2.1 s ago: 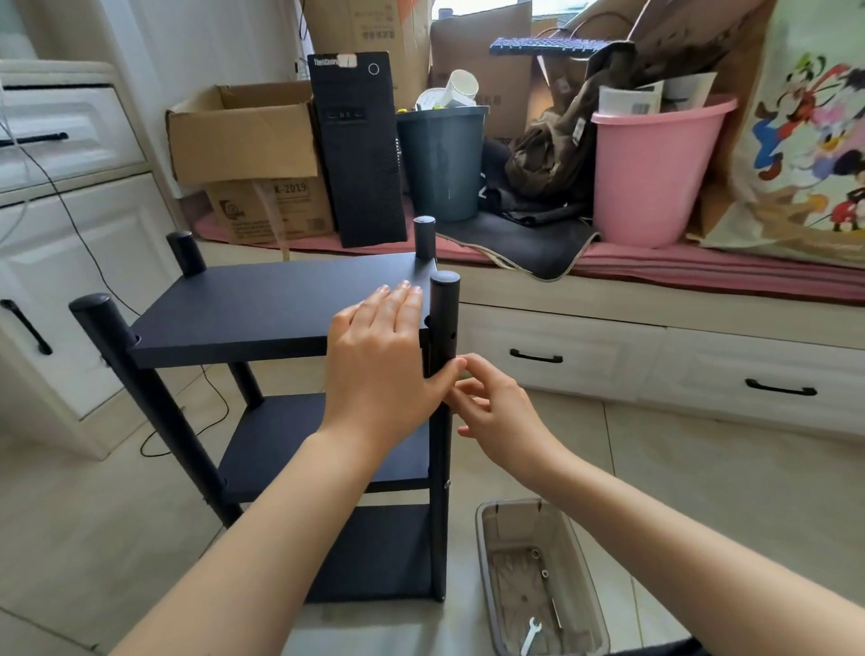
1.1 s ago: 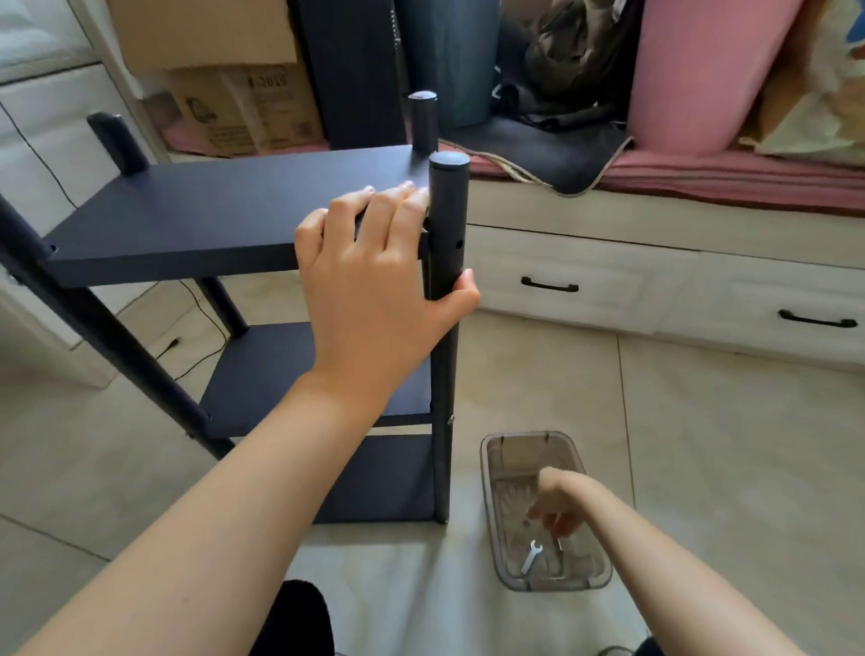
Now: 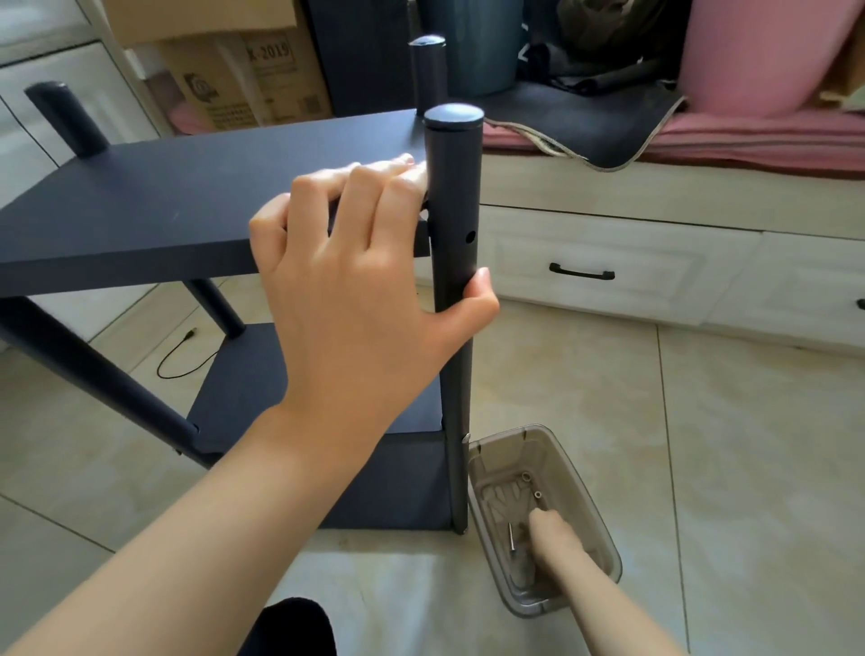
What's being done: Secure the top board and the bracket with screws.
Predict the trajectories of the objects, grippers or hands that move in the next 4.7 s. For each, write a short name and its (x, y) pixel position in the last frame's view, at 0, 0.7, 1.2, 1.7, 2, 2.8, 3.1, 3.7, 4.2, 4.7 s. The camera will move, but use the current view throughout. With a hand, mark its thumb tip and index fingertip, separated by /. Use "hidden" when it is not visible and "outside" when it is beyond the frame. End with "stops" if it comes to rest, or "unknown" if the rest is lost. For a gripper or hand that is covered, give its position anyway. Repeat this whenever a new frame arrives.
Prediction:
black three-tier shelf rack: (257, 338) (255, 333) (241, 362) (172, 388) (217, 374) (240, 359) (239, 360) (235, 367) stops
translucent gray plastic bin: (541, 518) (542, 518) (541, 551) stops
silver screw: (512, 537) hidden hidden (487, 282) (495, 259) (487, 246) (488, 249) (485, 246) (474, 241) (468, 242)
left hand: (467, 255)/(416, 191) (473, 252)/(417, 197) (478, 269)/(417, 185) (400, 258)/(380, 203) (397, 258)/(411, 289) (414, 213)/(440, 218) (415, 216)/(440, 227) (418, 220)/(440, 229) (414, 220)/(440, 224) (415, 217)/(436, 217)
right hand: (541, 538)/(535, 541) (502, 538)/(510, 530) (513, 438)/(526, 443) (488, 302)/(503, 297) (515, 272)/(521, 273) (505, 263)/(513, 261) (501, 268)/(512, 264) (492, 263)/(503, 259) (474, 241)/(483, 244) (464, 243)/(476, 241)

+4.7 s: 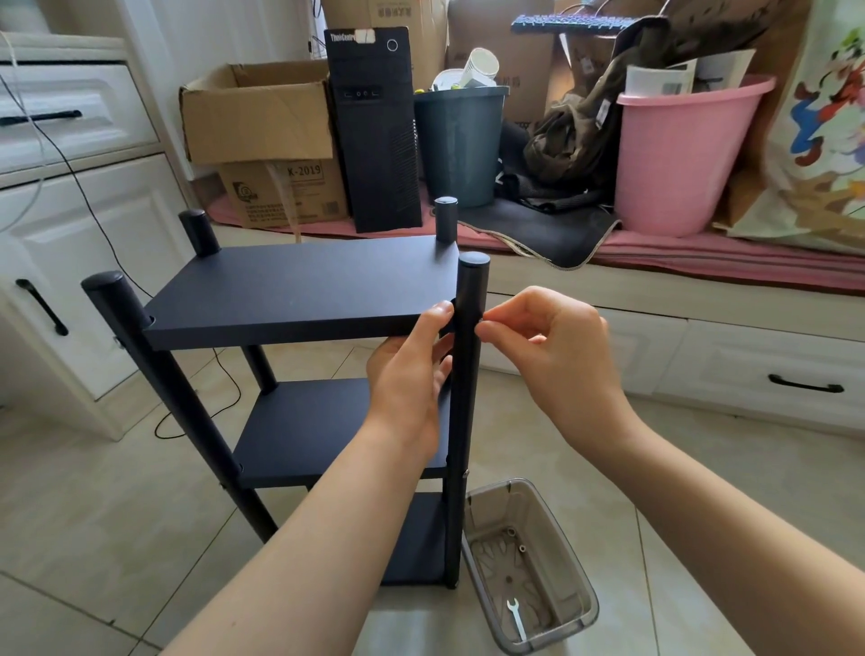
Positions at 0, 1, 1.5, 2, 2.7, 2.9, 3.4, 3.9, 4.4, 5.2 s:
left hand: (447, 307)/(459, 307) (444, 305)/(459, 310) (445, 303)/(460, 308) (445, 302)/(462, 308) (443, 302)/(460, 306) (442, 302)/(461, 307) (443, 301)/(463, 306) (441, 301)/(459, 307) (434, 329)/(444, 349) (482, 334)/(440, 299)
right hand: (477, 323)/(485, 323) (484, 329)/(499, 325) (483, 324)/(494, 324) (481, 321)/(488, 320) (477, 317)/(483, 319) (475, 313)/(480, 322) (480, 319)/(483, 319) (472, 316)/(487, 296) (471, 324)/(449, 273) (464, 323)/(448, 282)

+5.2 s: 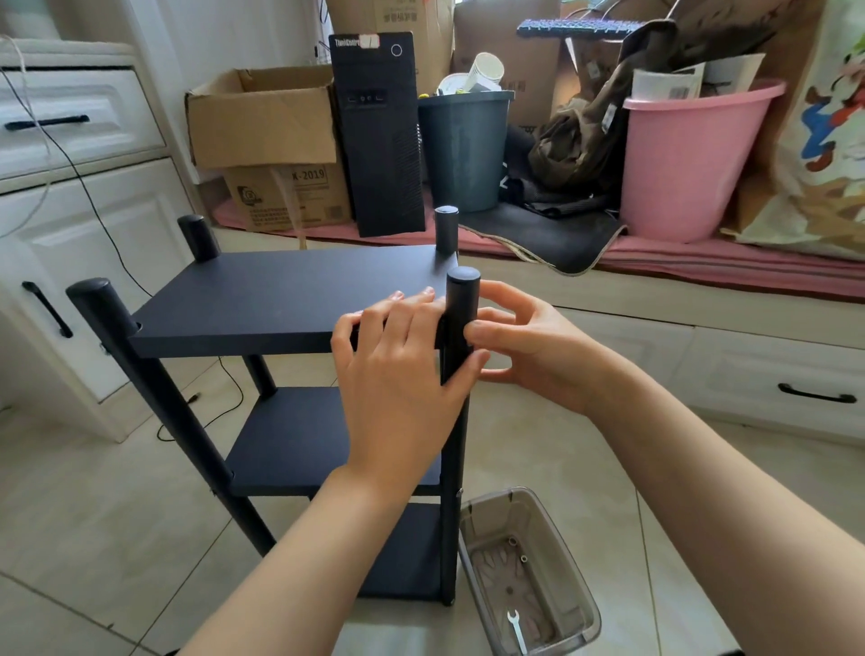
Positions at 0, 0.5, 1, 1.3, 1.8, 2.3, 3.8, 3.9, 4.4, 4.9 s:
black three-tier shelf rack: (311, 408) (313, 409) (317, 414) (333, 405) (368, 395) (373, 396) (337, 413) (339, 417) (410, 422) (430, 420)
left hand: (480, 344)/(438, 307) (473, 332)/(442, 312) (473, 326)/(442, 314) (480, 321)/(448, 315) (489, 318)/(453, 314) (495, 316)/(461, 314) (506, 323)/(470, 286) (509, 324)/(476, 289) (586, 333)/(556, 300) (610, 311)/(579, 282)
right hand: (462, 333)/(447, 290) (498, 321)/(480, 313) (496, 511)/(495, 517) (518, 554)/(519, 560) (520, 555)/(517, 557) (517, 551)/(514, 562) (517, 423)/(522, 440) (524, 394)/(517, 417) (573, 378)/(552, 407) (594, 380)/(579, 402)

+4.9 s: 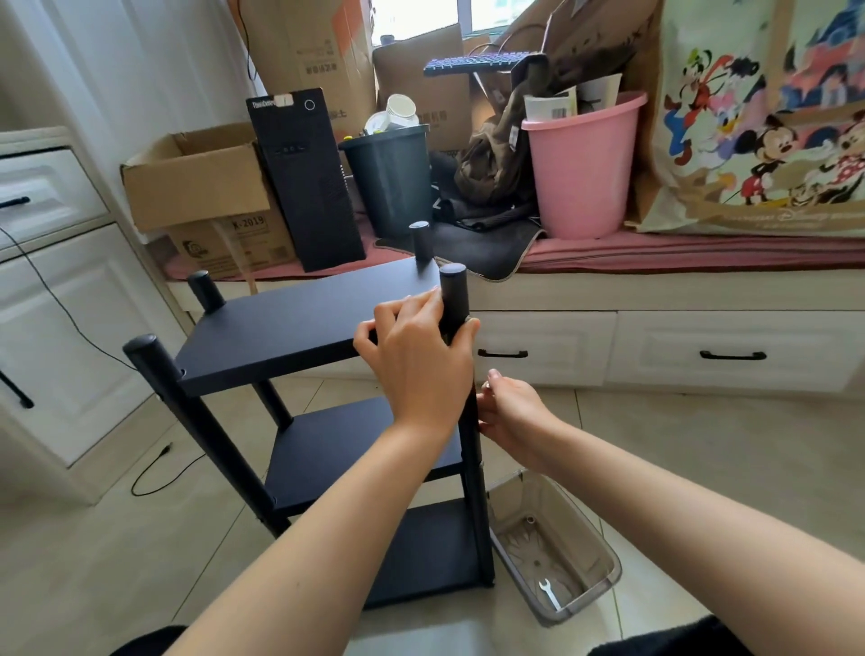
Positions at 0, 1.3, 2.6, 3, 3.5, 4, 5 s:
black three-tier shelf rack: (345, 426) (93, 525) (251, 522) (236, 532) (225, 516) (244, 513) (243, 519)
left hand: (470, 312)/(447, 292) outside (107, 635)/(94, 636) (104, 634)/(81, 616) (104, 645)/(63, 532) (122, 637)/(66, 554) outside/(95, 609)
right hand: (494, 372)/(480, 392) (215, 397)/(212, 421) (267, 464)/(271, 483) (221, 473)/(225, 491) (121, 487)/(135, 498) (148, 511)/(141, 515) (124, 520)/(126, 520)

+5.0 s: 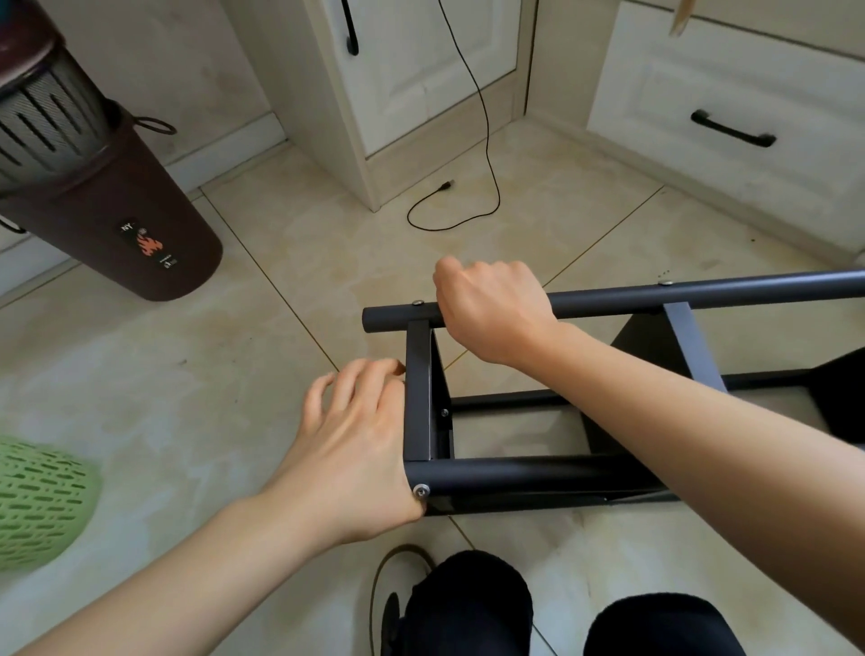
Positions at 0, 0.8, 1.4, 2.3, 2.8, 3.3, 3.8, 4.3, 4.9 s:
black three-tier shelf rack: (646, 406) (644, 403) (651, 405) (649, 403) (644, 393) (649, 395) (644, 394) (650, 393) (656, 383)
small silver nut: hidden hidden hidden hidden (460, 456) (463, 447) (467, 441) (469, 435) (462, 439)
left hand: (429, 485)/(411, 387) (463, 500)/(408, 351) (454, 491)/(428, 346) (459, 514)/(443, 354) (460, 509)/(444, 356) (469, 508)/(447, 349) (458, 516)/(448, 345) (456, 496)/(448, 352) (464, 485)/(445, 359)
right hand: (458, 285)/(461, 287) (458, 283)/(461, 287) (459, 260)/(467, 278) (444, 435)/(437, 444) (460, 445)/(443, 462) (427, 495)/(478, 475) (434, 455)/(472, 470) (471, 416)/(447, 441) (461, 438)/(457, 434)

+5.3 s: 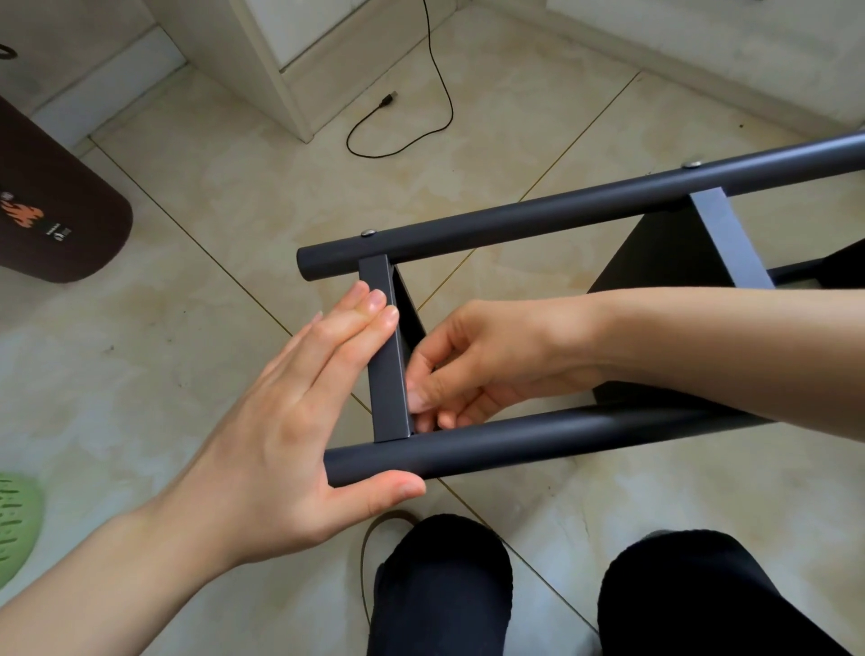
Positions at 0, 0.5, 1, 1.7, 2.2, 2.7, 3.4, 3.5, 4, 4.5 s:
right hand: (409, 409)/(410, 414) (403, 418)/(408, 426) (398, 419)/(394, 429) (405, 420)/(410, 434) (395, 416)/(412, 436) (398, 412)/(411, 429) (399, 422)/(412, 437) (397, 420)/(412, 437) (397, 420)/(408, 439) (405, 421)/(417, 435)

